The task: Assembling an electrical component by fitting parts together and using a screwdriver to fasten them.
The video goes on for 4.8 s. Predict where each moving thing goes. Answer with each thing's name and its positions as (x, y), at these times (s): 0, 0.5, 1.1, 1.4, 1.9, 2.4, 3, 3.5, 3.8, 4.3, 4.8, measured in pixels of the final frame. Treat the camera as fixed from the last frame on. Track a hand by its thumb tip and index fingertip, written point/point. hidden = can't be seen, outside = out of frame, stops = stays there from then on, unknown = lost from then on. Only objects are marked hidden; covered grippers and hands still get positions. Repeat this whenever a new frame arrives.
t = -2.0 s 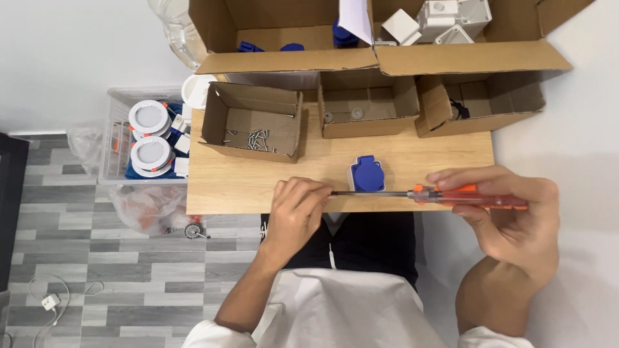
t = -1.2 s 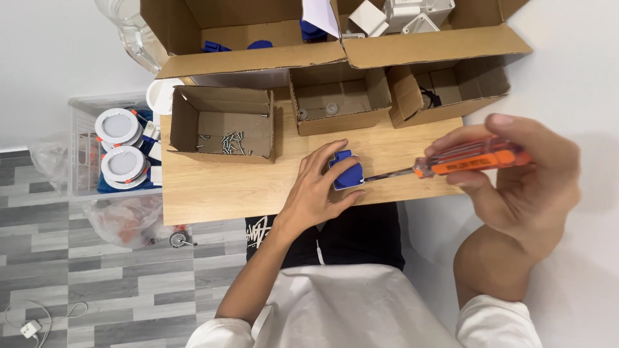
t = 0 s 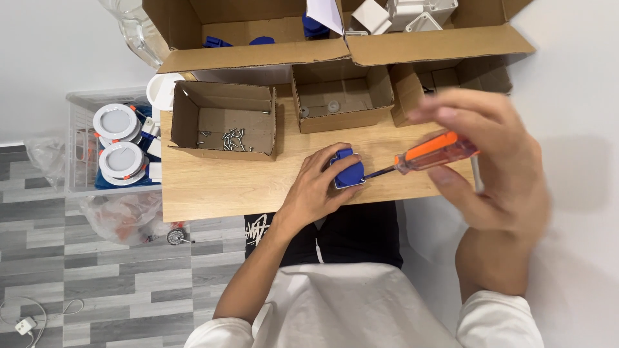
orange-handled screwdriver: (424, 157) (429, 161) (426, 156) (428, 164) (424, 165) (424, 164) (418, 165) (420, 171) (413, 172) (420, 165) (427, 165)
right hand: (442, 159)/(443, 114) (399, 172)/(458, 125) (447, 164)/(451, 117) (413, 185)/(448, 135) (380, 191)/(431, 136) (410, 183)/(434, 135) (428, 173)/(415, 137) (378, 181)/(418, 132) (377, 184)/(414, 142) (397, 171)/(417, 134) (434, 181)/(413, 134)

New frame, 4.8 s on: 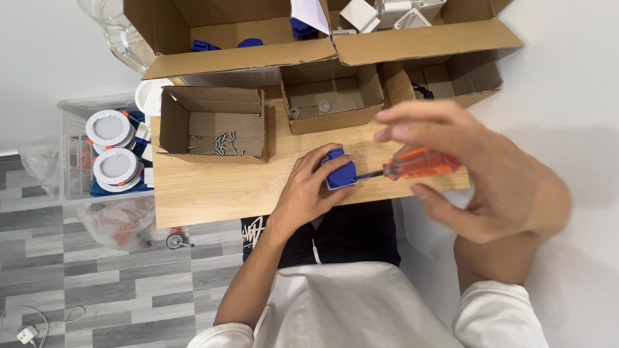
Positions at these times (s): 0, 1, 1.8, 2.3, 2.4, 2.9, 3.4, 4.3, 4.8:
orange-handled screwdriver: (411, 165) (403, 166) (412, 171) (393, 155) (358, 149) (263, 103) (362, 131) (395, 192) (393, 206)
small metal screw: hidden hidden (255, 114) (255, 114) (255, 114) (254, 114) (256, 128) (287, 194) (286, 206)
left hand: (354, 189)/(349, 158) (355, 189)/(347, 159) (354, 184)/(344, 157) (349, 187)/(343, 158) (348, 186)/(342, 158) (342, 181)/(334, 158) (315, 200)/(301, 173) (283, 207)/(284, 199) (285, 224)/(277, 218)
right hand: (420, 181)/(395, 135) (418, 173)/(395, 137) (392, 191)/(408, 165) (418, 177)/(408, 139) (379, 168)/(363, 133) (268, 113)/(266, 90) (388, 135)/(434, 113) (438, 190)/(466, 173) (433, 209)/(463, 189)

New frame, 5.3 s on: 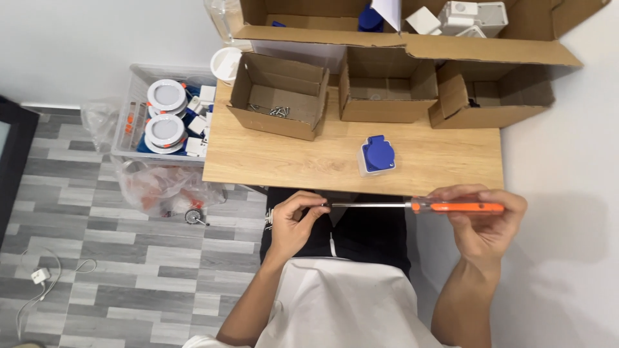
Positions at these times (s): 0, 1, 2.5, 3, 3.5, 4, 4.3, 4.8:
orange-handled screwdriver: (426, 205) (340, 188) (395, 122) hidden hidden hidden hidden hidden
blue and white socket box: (377, 155) (377, 155) (391, 150) (385, 163) (383, 162) (381, 161) (382, 166) (380, 155)
left hand: (324, 206)/(325, 203) (349, 206)/(338, 152) (424, 143)/(395, 93) (374, 111)/(407, 136) (414, 155)/(438, 141) (395, 120)/(417, 117) (410, 131)/(417, 146) (405, 115)/(399, 100)
right hand: (456, 215)/(484, 198) (377, 182)/(388, 128) (376, 174)/(375, 135) (373, 171)/(381, 143) (376, 171)/(383, 154) (374, 173)/(384, 156) (373, 171)/(383, 142) (374, 175)/(376, 140)

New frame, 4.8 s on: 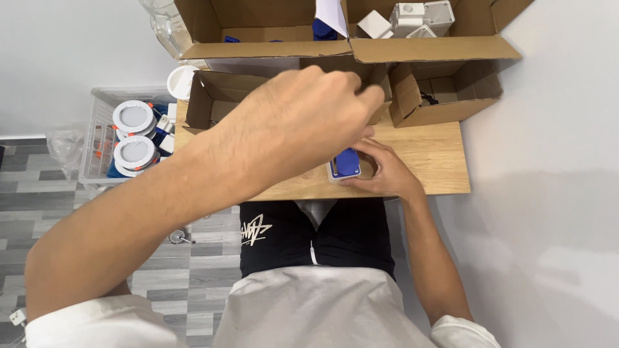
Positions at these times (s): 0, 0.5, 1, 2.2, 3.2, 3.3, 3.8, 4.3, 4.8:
left hand: (351, 129)/(342, 115) (358, 164)/(359, 149) (338, 154)/(354, 144) (357, 171)/(363, 127) (352, 138)/(354, 128) (326, 138)/(351, 144) (364, 157)/(361, 114) (331, 128)/(374, 139) (330, 131)/(387, 131)
right hand: (340, 184)/(339, 149) (351, 179)/(348, 156) (341, 180)/(348, 158) (341, 182)/(342, 146) (340, 182)/(343, 159) (340, 183)/(343, 158) (345, 180)/(340, 148) (348, 169)/(350, 156) (347, 159)/(348, 157)

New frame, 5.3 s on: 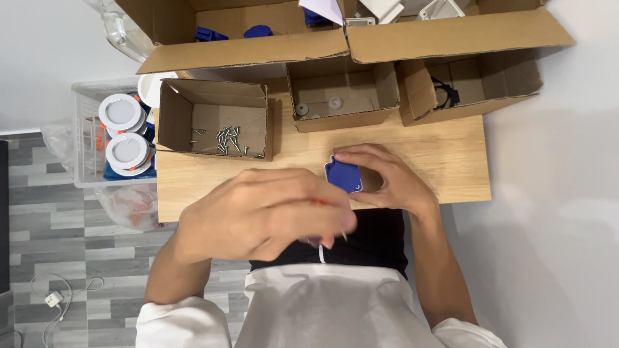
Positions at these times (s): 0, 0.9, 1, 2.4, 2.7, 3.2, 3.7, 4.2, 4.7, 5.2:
orange-handled screwdriver: (317, 208) (326, 224) (326, 196) (120, 128) (141, 127) (155, 131) (106, 184) (143, 241) (226, 220) (235, 210)
small metal screw: hidden hidden hidden hidden hidden (224, 126) (224, 150) (288, 188) (354, 188) (356, 182)
left hand: (316, 208)/(345, 215) (340, 240)/(349, 229) (321, 203)/(341, 198) (150, 121)/(38, 116) (171, 125)/(87, 113) (183, 130)/(92, 110) (144, 169)/outside (171, 227)/(6, 275) (233, 219)/(132, 229) (241, 215)/(142, 216)
right hand: (346, 195)/(336, 157) (344, 195)/(336, 158) (344, 195)/(337, 158) (340, 199)/(334, 155) (340, 199)/(334, 155) (341, 196)/(334, 153) (339, 200)/(335, 152) (342, 196)/(341, 148) (344, 195)/(350, 174) (352, 182)/(357, 176)

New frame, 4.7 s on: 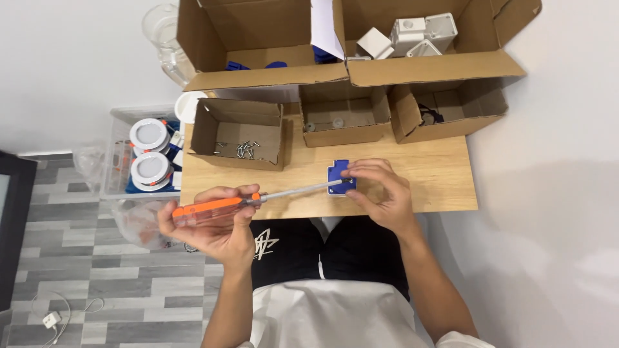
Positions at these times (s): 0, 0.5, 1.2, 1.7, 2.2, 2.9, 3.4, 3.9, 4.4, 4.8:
orange-handled screwdriver: (244, 203) (251, 196) (260, 214) (228, 190) (267, 163) (319, 156) (310, 129) (322, 131) hidden hidden
small metal screw: (351, 181) (353, 177) (356, 170) (313, 164) (309, 151) hidden hidden hidden hidden hidden
left hand: (249, 203)/(169, 202) (256, 200)/(177, 194) (269, 220)/(192, 228) (247, 201)/(147, 191) (287, 178)/(233, 146) (324, 170)/(340, 123) (293, 138)/(313, 145) (310, 168)/(345, 146) (299, 128)/(325, 149) (308, 148)/(381, 172)
right hand: (343, 191)/(348, 173) (351, 181)/(354, 176) (354, 187)/(360, 171) (334, 199)/(327, 166) (335, 197)/(326, 166) (339, 200)/(332, 171) (336, 197)/(330, 167) (336, 198)/(332, 178) (340, 200)/(336, 177) (336, 200)/(333, 166)

